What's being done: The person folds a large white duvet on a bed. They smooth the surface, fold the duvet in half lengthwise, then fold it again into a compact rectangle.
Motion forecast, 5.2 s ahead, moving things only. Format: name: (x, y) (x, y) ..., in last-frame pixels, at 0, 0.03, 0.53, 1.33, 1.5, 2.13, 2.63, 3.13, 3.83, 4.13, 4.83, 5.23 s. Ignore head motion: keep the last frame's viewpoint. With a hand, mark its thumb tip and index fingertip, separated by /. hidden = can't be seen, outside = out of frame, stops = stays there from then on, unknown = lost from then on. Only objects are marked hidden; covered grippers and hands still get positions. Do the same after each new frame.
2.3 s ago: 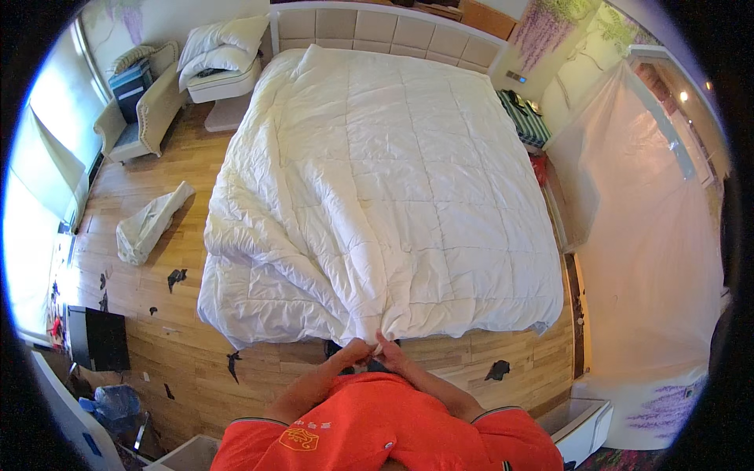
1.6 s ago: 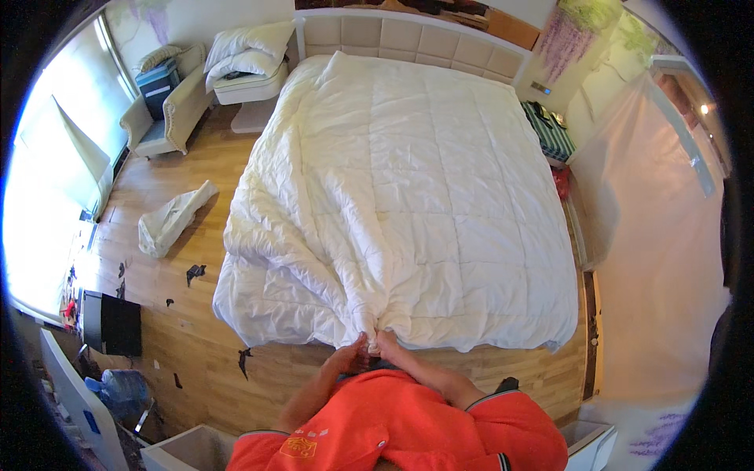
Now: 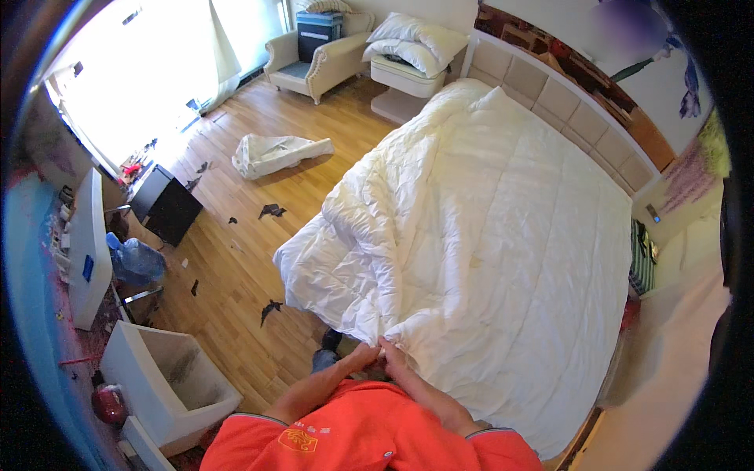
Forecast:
large white quilted duvet: (471, 253) (464, 244) (460, 251) (447, 247) (453, 246) (456, 239) (443, 222) (441, 226) (447, 235) (448, 228) (443, 213) (435, 197)
left hand: (386, 348)/(383, 357) (383, 348)/(381, 358) (360, 324)/(364, 337) (328, 329)/(325, 334) (331, 332)/(326, 334) (314, 300)/(321, 314) (313, 313)/(305, 318) (298, 307)/(283, 312) (300, 291)/(298, 294) (295, 289)/(291, 292) (293, 294)/(288, 292) (285, 268)/(279, 267)
right hand: (385, 339)/(378, 348) (383, 337)/(378, 344) (387, 354)/(384, 351) (346, 328)/(327, 341) (342, 325)/(323, 334) (336, 316)/(326, 313) (331, 314)/(314, 309) (311, 306)/(305, 301) (308, 300)/(298, 293) (306, 304)/(300, 302) (307, 300)/(301, 296) (302, 285)/(297, 281)

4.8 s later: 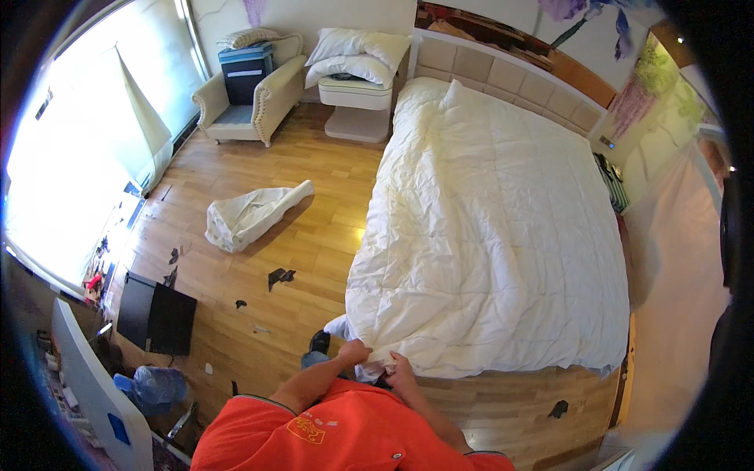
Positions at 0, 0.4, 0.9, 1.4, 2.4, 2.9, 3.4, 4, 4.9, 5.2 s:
large white quilted duvet: (485, 224) (480, 213) (472, 208) (491, 225) (475, 223) (468, 204) (470, 201) (477, 201) (468, 176) (471, 170)
left hand: (374, 353)/(364, 352) (362, 335)/(348, 334) (352, 335)/(339, 333) (346, 332)/(337, 327) (359, 302)/(354, 312) (352, 314)/(350, 316) (357, 282)/(356, 293) (368, 269)/(362, 273) (367, 242)/(360, 245) (385, 217)/(378, 223)
right hand: (393, 352)/(384, 351) (382, 341)/(373, 339) (373, 348)/(367, 343) (362, 325)/(350, 324) (376, 335)/(370, 331) (352, 294)/(369, 302) (353, 299)/(359, 306) (367, 275)/(350, 274) (381, 246)/(374, 242) (383, 237)/(385, 238)

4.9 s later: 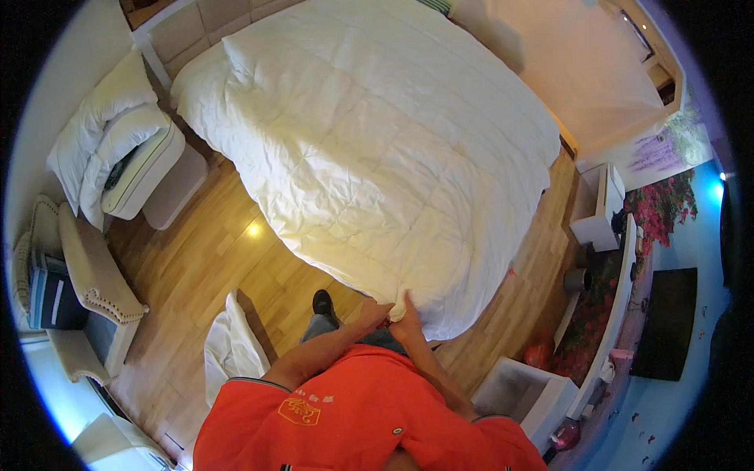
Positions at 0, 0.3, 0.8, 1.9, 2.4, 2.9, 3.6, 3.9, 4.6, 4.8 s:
large white quilted duvet: (383, 147) (383, 140) (388, 131) (321, 86) (330, 81) (330, 82) (312, 76) (319, 81) (310, 66) (312, 64)
left hand: (397, 304)/(392, 310) (377, 271)/(378, 281) (361, 259)/(356, 265) (316, 203)/(321, 209) (314, 203)/(315, 203) (274, 164)/(282, 169) (260, 169)/(260, 177) (245, 166)/(245, 176) (233, 132)/(237, 139) (215, 111)/(225, 114)
right hand: (413, 294)/(394, 294) (402, 285)/(397, 282) (366, 253)/(351, 272) (355, 232)/(354, 224) (318, 178)/(307, 182) (306, 172)/(299, 171) (288, 163)/(280, 172) (271, 179)/(266, 178) (255, 125)/(250, 125) (261, 127)/(255, 123)

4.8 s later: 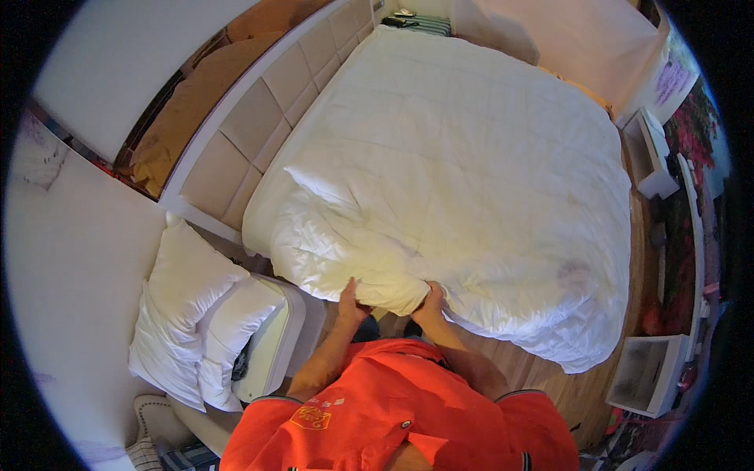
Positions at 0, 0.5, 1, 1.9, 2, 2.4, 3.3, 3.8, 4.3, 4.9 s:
large white quilted duvet: (445, 186) (423, 172) (401, 157) (419, 150) (412, 147) (399, 149) (394, 166) (382, 164) (358, 146) (337, 139)
left hand: (357, 278)/(368, 275) (367, 278)/(366, 283) (345, 260)/(350, 266) (291, 224)/(299, 225) (289, 219)/(297, 219) (295, 235)/(307, 243) (280, 254)/(279, 258) (270, 245)/(281, 251) (271, 243)/(269, 244) (254, 229)/(246, 232)
right hand: (428, 279)/(414, 274) (396, 267)/(384, 265) (380, 252)/(365, 253) (329, 230)/(317, 236) (329, 224)/(317, 233) (326, 235)/(318, 235) (302, 250)/(315, 248) (290, 263)/(297, 254) (270, 230)/(286, 243) (269, 243)/(273, 242)

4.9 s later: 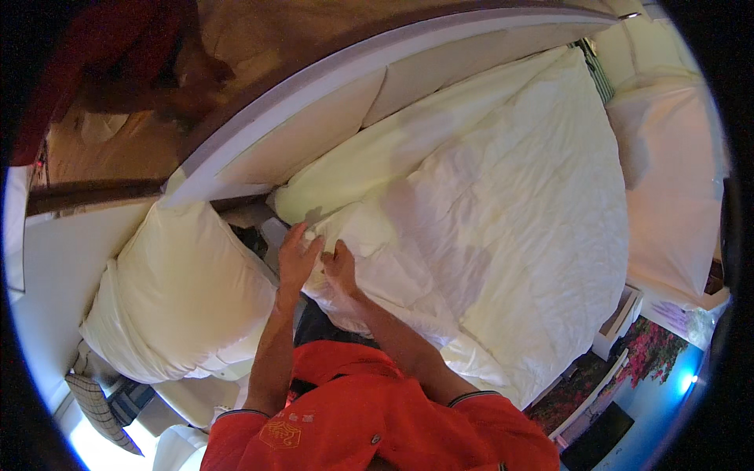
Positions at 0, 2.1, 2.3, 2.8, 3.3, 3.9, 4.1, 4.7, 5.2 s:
large white quilted duvet: (501, 224) (475, 208) (469, 208) (475, 230) (504, 218) (511, 212) (513, 205) (513, 188) (524, 176)
left hand: (320, 243)/(301, 226) (297, 198)/(281, 192) (342, 227)/(331, 199) (350, 237)/(352, 204) (387, 178)/(388, 156) (401, 172)/(388, 162) (401, 169)/(388, 169) (407, 125)/(406, 106) (429, 134)/(429, 117)
right hand: (325, 254)/(330, 254) (345, 161)/(351, 160) (346, 171)/(356, 160) (363, 204)/(371, 186) (425, 173)/(432, 169) (438, 149)/(433, 167) (439, 145)/(437, 161) (445, 91)/(435, 102) (491, 97)/(488, 105)

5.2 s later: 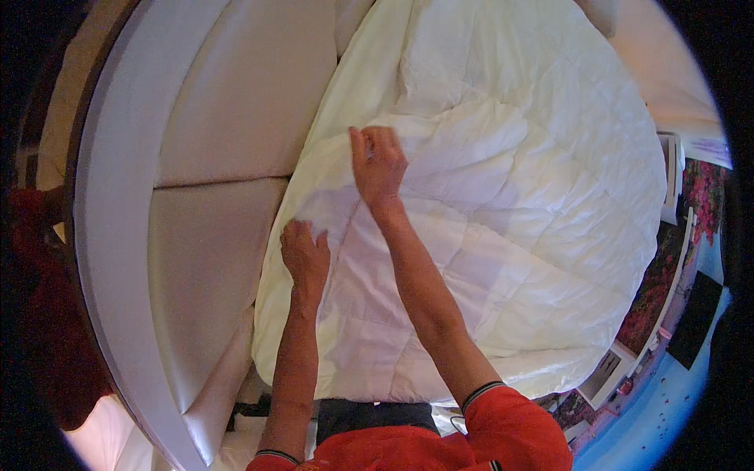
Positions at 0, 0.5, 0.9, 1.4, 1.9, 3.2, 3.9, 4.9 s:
large white quilted duvet: (483, 206) (495, 201) (482, 190) (462, 208) (451, 232) (459, 310) (471, 312) (522, 323)
left hand: (324, 235)/(309, 216) (347, 201)/(333, 183) (334, 186)/(307, 160) (339, 194)/(321, 166) (315, 303)/(297, 280) (333, 372)/(340, 364) (337, 380)/(342, 380) (395, 402)/(395, 395)
right hand: (354, 132)/(363, 139) (377, 134)/(394, 146) (358, 88)/(358, 99) (338, 174)/(340, 150) (312, 252)/(308, 230) (370, 391)/(360, 381) (420, 395)/(415, 404) (460, 398)/(454, 389)

